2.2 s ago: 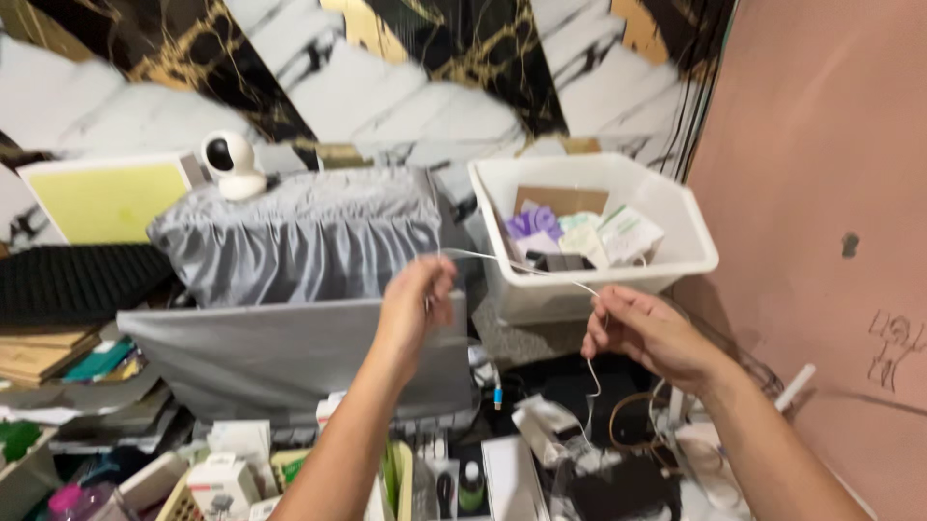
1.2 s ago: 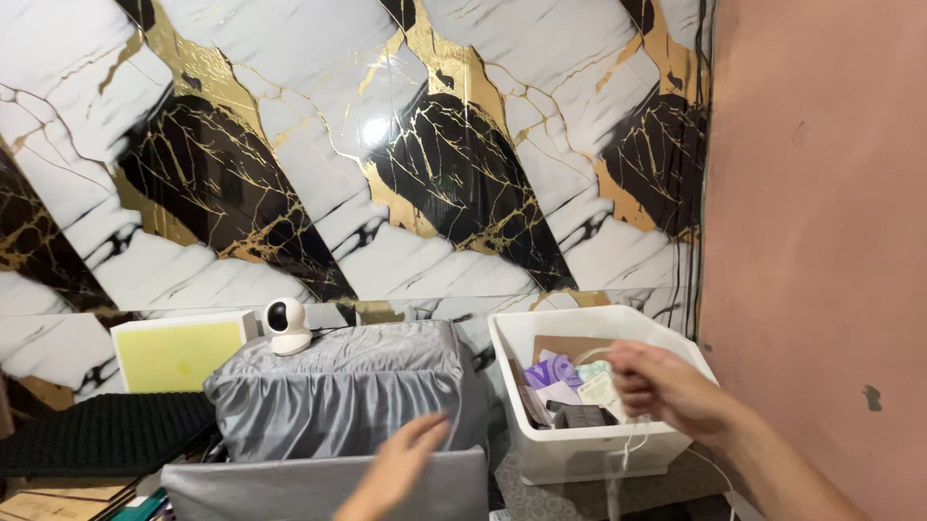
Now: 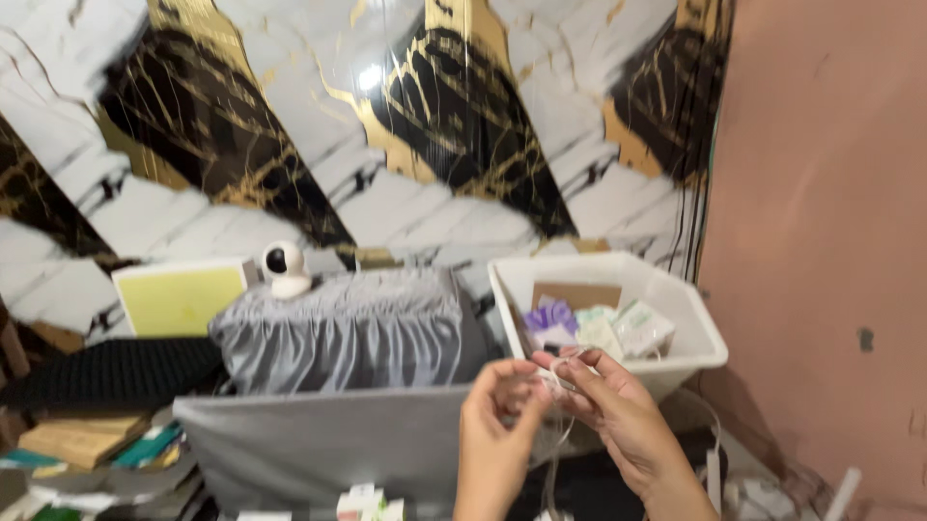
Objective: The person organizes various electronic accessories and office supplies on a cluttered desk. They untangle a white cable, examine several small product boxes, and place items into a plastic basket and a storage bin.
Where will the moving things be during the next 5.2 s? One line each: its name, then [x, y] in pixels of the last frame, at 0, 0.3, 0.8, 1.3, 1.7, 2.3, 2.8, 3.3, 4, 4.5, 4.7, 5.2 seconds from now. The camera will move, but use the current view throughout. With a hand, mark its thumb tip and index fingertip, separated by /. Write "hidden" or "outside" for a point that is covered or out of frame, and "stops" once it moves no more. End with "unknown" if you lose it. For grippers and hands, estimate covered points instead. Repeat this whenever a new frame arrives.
white wired earphones: [550, 382] [542, 436] [530, 472] [526, 465] [518, 477] [489, 482] [487, 484] [532, 462] [561, 459] [523, 444] [521, 461] [507, 474]
left hand: [546, 386]/[537, 368] [547, 430]/[535, 418] [521, 462]/[501, 452] [493, 456]/[487, 457] [510, 471]/[505, 460] [493, 487]/[478, 479] [487, 502]/[478, 481] [522, 464]/[517, 453] [539, 486]/[555, 496] [508, 464]/[519, 462] [500, 482]/[507, 480] [480, 498]/[483, 502]
right hand: [577, 365]/[564, 362] [553, 429]/[547, 401] [542, 476]/[544, 460] [548, 468]/[549, 461] [526, 467]/[524, 477] [488, 504]/[488, 515] [506, 467]/[484, 473] [543, 460]/[528, 474] [605, 416]/[568, 409] [529, 469]/[521, 454] [515, 455]/[513, 459] [531, 460]/[520, 464]

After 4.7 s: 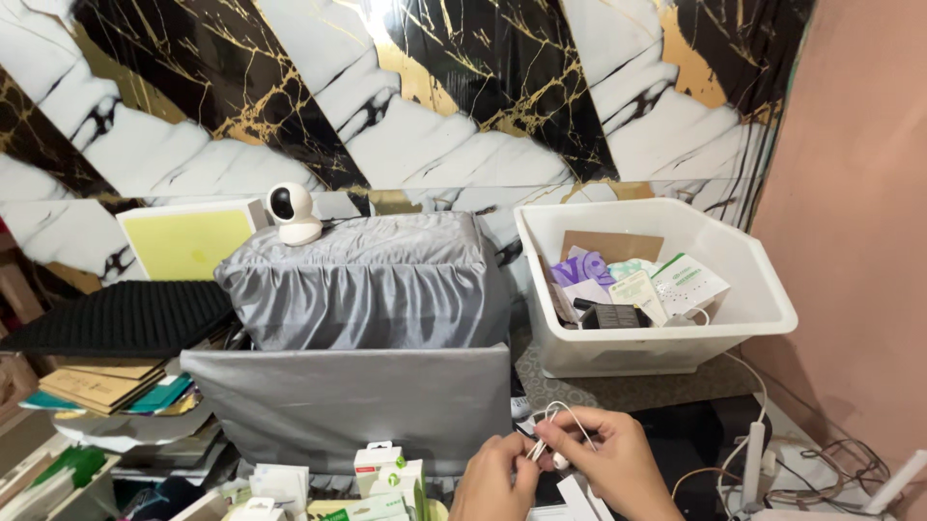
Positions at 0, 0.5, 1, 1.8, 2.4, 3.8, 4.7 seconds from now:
white wired earphones: [550, 437] [535, 453] [496, 485] [509, 478] [521, 449] [496, 370] [524, 345]
left hand: [527, 457]/[533, 455] [504, 476]/[507, 480] [493, 497]/[468, 497] [503, 495]/[491, 511] [468, 394]/[485, 420] [425, 314]/[454, 355] [505, 354]/[496, 351]
right hand: [545, 433]/[541, 436] [563, 442]/[550, 443] [518, 492]/[504, 483] [536, 468]/[511, 466] [583, 460]/[600, 460] [616, 360]/[624, 354] [529, 336]/[530, 357]

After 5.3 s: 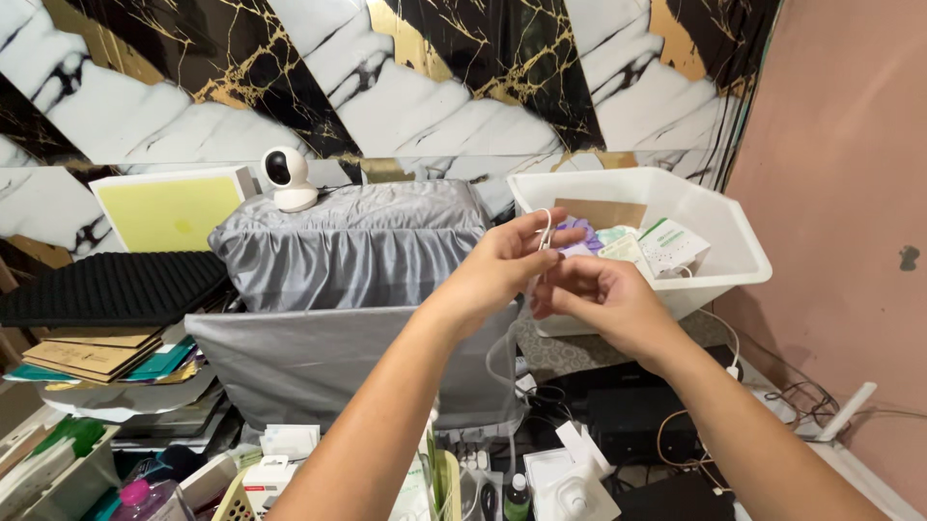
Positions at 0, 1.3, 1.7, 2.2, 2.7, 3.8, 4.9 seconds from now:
white wired earphones: [543, 260] [550, 287] [571, 295] [578, 310] [557, 251] [639, 292] [724, 250]
left hand: [554, 246]/[569, 210] [547, 288]/[530, 288] [513, 281]/[533, 303] [521, 298]/[531, 314] [309, 259]/[318, 279] [577, 248]/[593, 267] [759, 207]/[775, 227]
right hand: [551, 293]/[542, 293] [570, 279]/[555, 306] [588, 283]/[604, 313] [608, 301]/[631, 327] [809, 229]/[829, 256] [640, 218]/[621, 238] [721, 162]/[702, 171]

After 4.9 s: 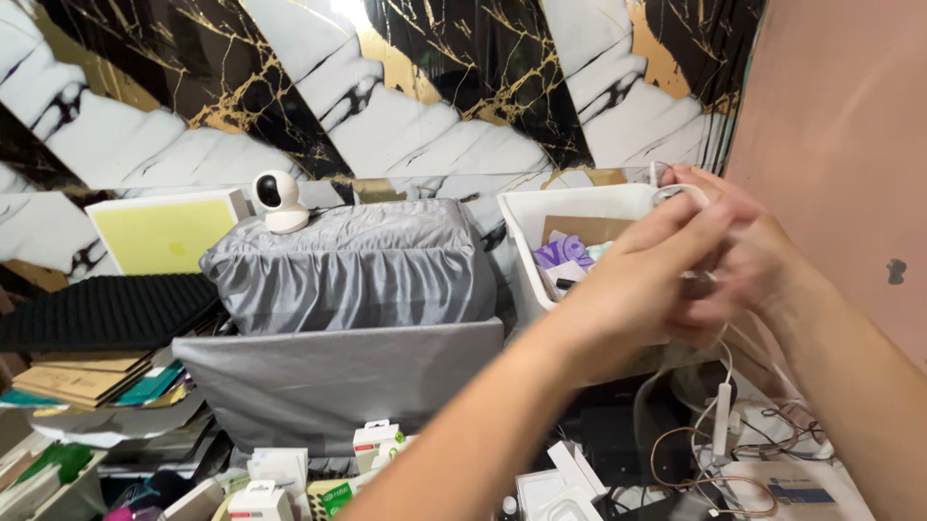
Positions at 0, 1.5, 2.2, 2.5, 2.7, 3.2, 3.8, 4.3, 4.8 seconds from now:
white wired earphones: [688, 260] [536, 354] [516, 343] [510, 352] [505, 347] [505, 337] [515, 380] [536, 331] [553, 324]
left hand: [714, 219]/[732, 238] [525, 384]/[527, 415] [514, 365]/[516, 375] [489, 332]/[486, 341] [507, 346]/[510, 358] [499, 334]/[500, 353] [504, 356]/[488, 375] [515, 355]/[511, 380] [536, 386]/[534, 412]
right hand: [688, 172]/[670, 181] [577, 276]/[568, 299] [547, 276]/[541, 296] [518, 337]/[521, 377] [536, 293]/[536, 324] [526, 317]/[542, 360] [522, 354]/[554, 390] [545, 302]/[535, 323] [566, 275]/[540, 301]

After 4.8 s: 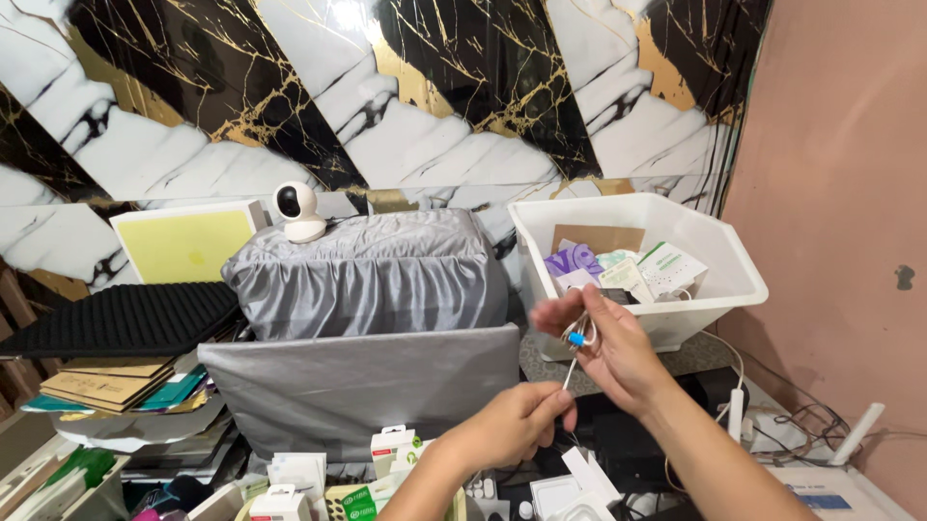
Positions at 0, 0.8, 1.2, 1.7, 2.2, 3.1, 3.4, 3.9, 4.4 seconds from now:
white wired earphones: [578, 339] [559, 372] [534, 394] [530, 417] [567, 408] [532, 388] [539, 382] [504, 401] [485, 391]
left hand: [562, 401]/[559, 428] [550, 399]/[534, 404] [550, 414]/[524, 370] [558, 422]/[542, 406] [570, 438]/[566, 430] [538, 414]/[534, 403] [548, 414]/[542, 405] [508, 403]/[496, 396] [486, 384]/[475, 379]
right hand: [591, 290]/[566, 316] [550, 344]/[529, 365] [535, 365]/[549, 417] [533, 385]/[559, 457] [568, 374]/[594, 436] [523, 349]/[537, 407] [532, 349]/[537, 380] [496, 360]/[502, 378] [486, 349]/[475, 393]

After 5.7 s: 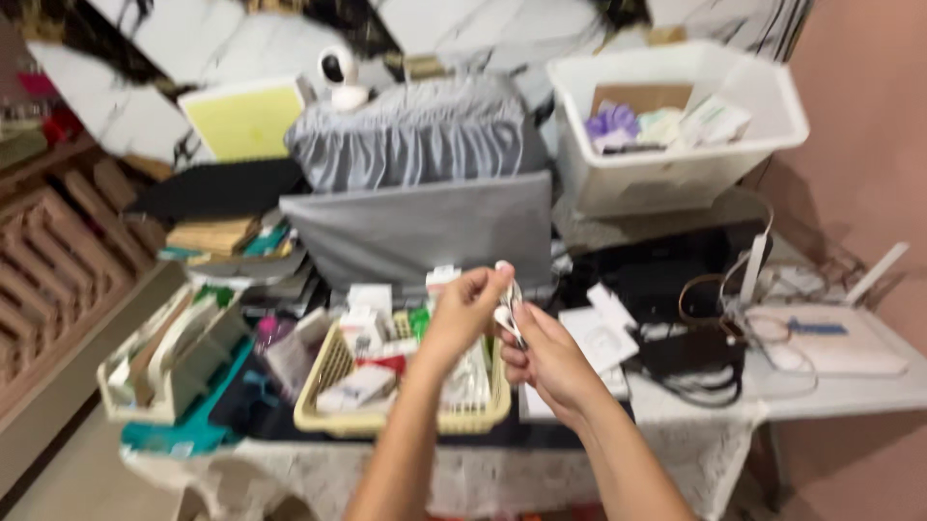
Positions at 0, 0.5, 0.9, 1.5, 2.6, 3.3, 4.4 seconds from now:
white wired earphones: [510, 304] [416, 320] [296, 309] [217, 295] [238, 291] [229, 306] hidden
clear plastic pouch with green top: hidden hidden hidden [176, 313] [175, 291] [201, 347] [201, 364]
left hand: [509, 270]/[508, 300] [406, 302]/[415, 307] [285, 292]/[301, 299] [161, 341]/[163, 337] [121, 318]/[132, 304] [168, 343]/[178, 344] [200, 360]/[195, 365]
right hand: [517, 305]/[500, 320] [415, 321]/[402, 336] [298, 306]/[289, 320] [217, 297]/[210, 310] [234, 293]/[231, 299] [227, 314]/[240, 311] [226, 340]/[221, 353]

